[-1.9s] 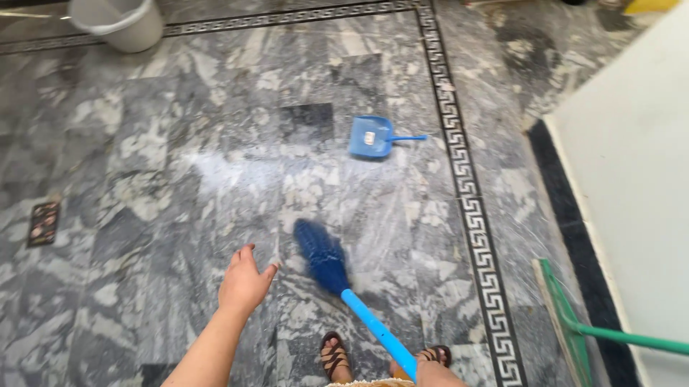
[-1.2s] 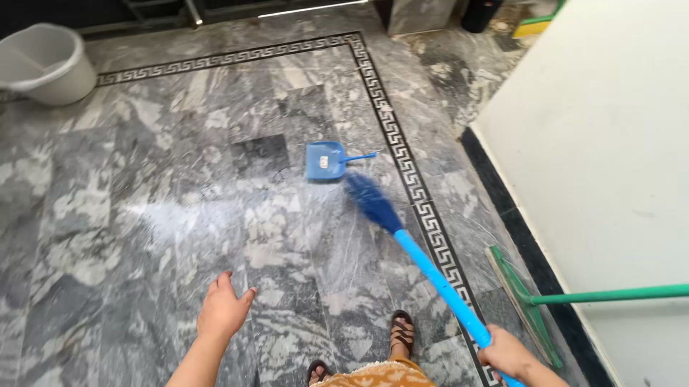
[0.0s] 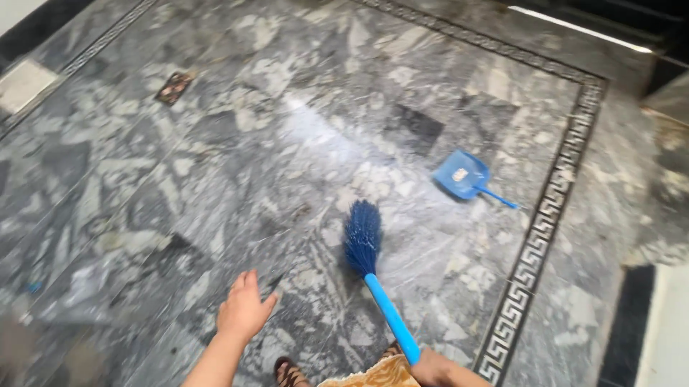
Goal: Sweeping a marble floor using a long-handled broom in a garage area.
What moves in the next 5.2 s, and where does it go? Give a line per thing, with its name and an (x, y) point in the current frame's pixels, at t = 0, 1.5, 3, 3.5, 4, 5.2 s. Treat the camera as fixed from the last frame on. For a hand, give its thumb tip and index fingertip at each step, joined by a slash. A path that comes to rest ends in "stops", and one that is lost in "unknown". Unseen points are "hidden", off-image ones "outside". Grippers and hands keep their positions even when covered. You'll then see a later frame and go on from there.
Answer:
blue broom: (379, 295) (218, 288) (71, 237) (10, 336) outside (122, 368)
left hand: (275, 296)/(252, 270) outside (59, 267)/(44, 278) (40, 316)/(52, 317) outside (185, 335)/(193, 342)
right hand: (410, 383)/(417, 383) (246, 325)/(251, 322) (89, 262)/(102, 263) outside/(22, 270) outside (7, 264)/(2, 261)

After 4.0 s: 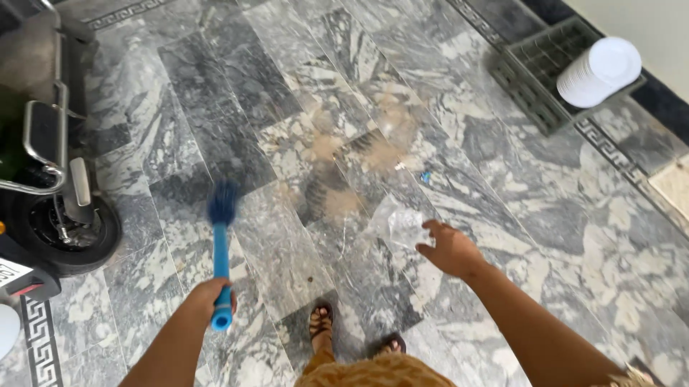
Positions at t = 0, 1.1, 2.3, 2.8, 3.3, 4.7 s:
blue broom: (221, 255) (280, 262) (188, 201) hidden hidden (342, 150)
brown dust pile: (355, 161) (355, 161) (355, 161) (355, 161) hidden (385, 130)
left hand: (235, 277)/(235, 286) (266, 338)/(262, 334) (206, 243)/(203, 247) unknown
right hand: (419, 244)/(427, 222) (380, 253)/(393, 238) (376, 195)/(387, 183) (419, 161)/(427, 155) (428, 133)/(436, 125) (386, 78)/(399, 75)

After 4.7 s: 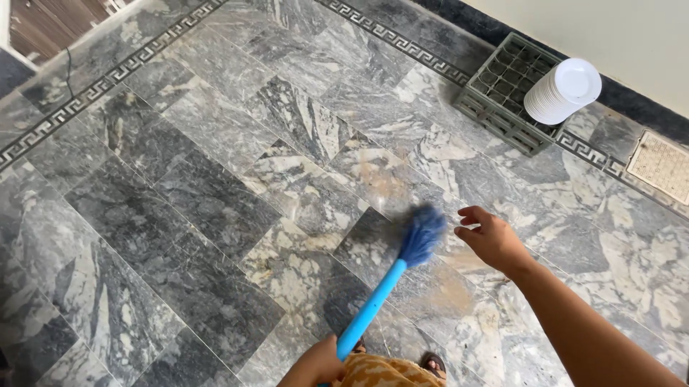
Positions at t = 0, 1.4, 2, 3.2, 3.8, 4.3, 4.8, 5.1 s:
blue broom: (388, 283) (362, 256) (368, 223) (396, 280) (367, 200) (395, 205) (507, 224) (411, 172)
brown dust pile: (420, 236) (470, 254) stops
left hand: (341, 369)/(331, 343) (350, 344)/(328, 320) (323, 317)/(313, 296) (388, 377)/(369, 356) (371, 260)/(355, 241) (389, 264)/(375, 235) (480, 273)/(458, 237) (396, 216)/(386, 202)
right hand: (456, 228)/(461, 212) (489, 191)/(495, 180) (492, 189)/(497, 180) (517, 211)/(528, 188) (544, 217)/(549, 198) (596, 246)/(601, 230) (631, 237)/(639, 224) (608, 222)/(617, 211)

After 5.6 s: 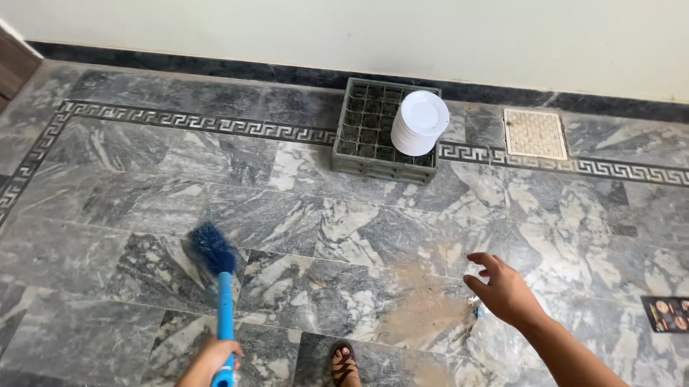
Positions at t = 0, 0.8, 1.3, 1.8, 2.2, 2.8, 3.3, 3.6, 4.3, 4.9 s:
blue broom: (225, 298) (361, 267) (271, 292) (381, 329) (490, 365) outside outside outside outside outside
clear plastic bag: (495, 339) (495, 339) (495, 339) (495, 339) (495, 339) (495, 339) (495, 339) (546, 345) (614, 372) (614, 372)
brown dust pile: (420, 312) (420, 312) (420, 312) (420, 312) (420, 312) (420, 312) (449, 334) (469, 363) outside (665, 377)
left hand: (244, 347)/(239, 347) (331, 334)/(330, 301) (286, 366)/(272, 340) unknown
right hand: (467, 278)/(471, 259) (480, 294)/(491, 279) (487, 292)/(490, 273) (611, 362)/(609, 338) (636, 386)/(632, 359) outside outside outside outside outside

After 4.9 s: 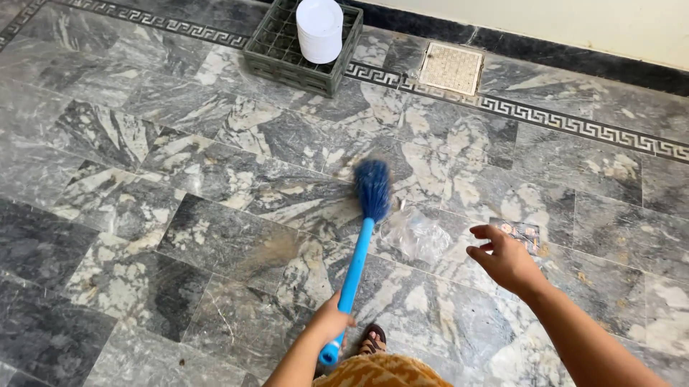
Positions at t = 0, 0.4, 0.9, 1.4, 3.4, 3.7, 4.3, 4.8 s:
blue broom: (360, 253) (295, 269) outside hidden (371, 379) outside (378, 376) (482, 294)
brown dust pile: (371, 177) (404, 180) stops
left hand: (349, 327)/(340, 290) (301, 351)/(283, 316) outside unknown
right hand: (470, 249)/(475, 231) (427, 242)/(431, 222) (399, 261)/(401, 237) (452, 278)/(454, 254) (492, 308)/(483, 284) (448, 357)/(439, 330) outside/(450, 369) (523, 328)/(538, 328)

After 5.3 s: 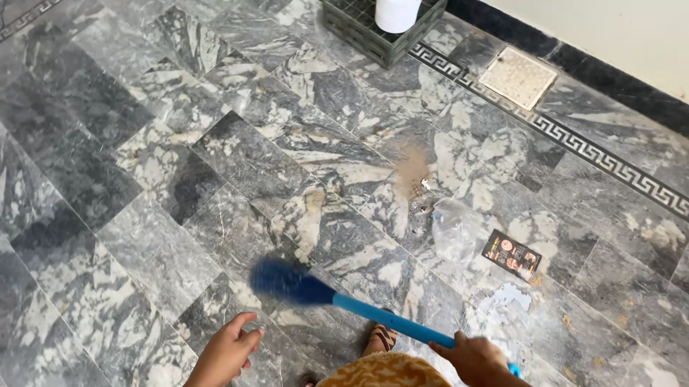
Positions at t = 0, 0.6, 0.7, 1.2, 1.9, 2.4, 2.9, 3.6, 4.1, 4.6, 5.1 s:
blue broom: (371, 313) (451, 258) (467, 247) (437, 202) (430, 195) (408, 140) (335, 172) (507, 124) (411, 118) (470, 83) (493, 51)
brown dust pile: (411, 167) (411, 167) (413, 157) (461, 157) stops
left hand: (262, 332)/(256, 319) (278, 305)/(269, 292) (282, 296)/(273, 283) (305, 246)/(297, 235) (281, 161)/(277, 155) (276, 141)/(272, 137) (273, 149)/(267, 143) (371, 81)/(365, 79) (384, 52)/(378, 52) (365, 1)/outside outside
right hand: (460, 358)/(431, 341) (508, 325)/(498, 306) (513, 311)/(509, 297) (485, 286)/(476, 266) (468, 261)/(463, 247) (434, 211)/(432, 197) (380, 193)/(376, 195) (520, 182)/(520, 173) (474, 150)/(457, 141) (481, 121)/(482, 125) (480, 96)/(489, 91)

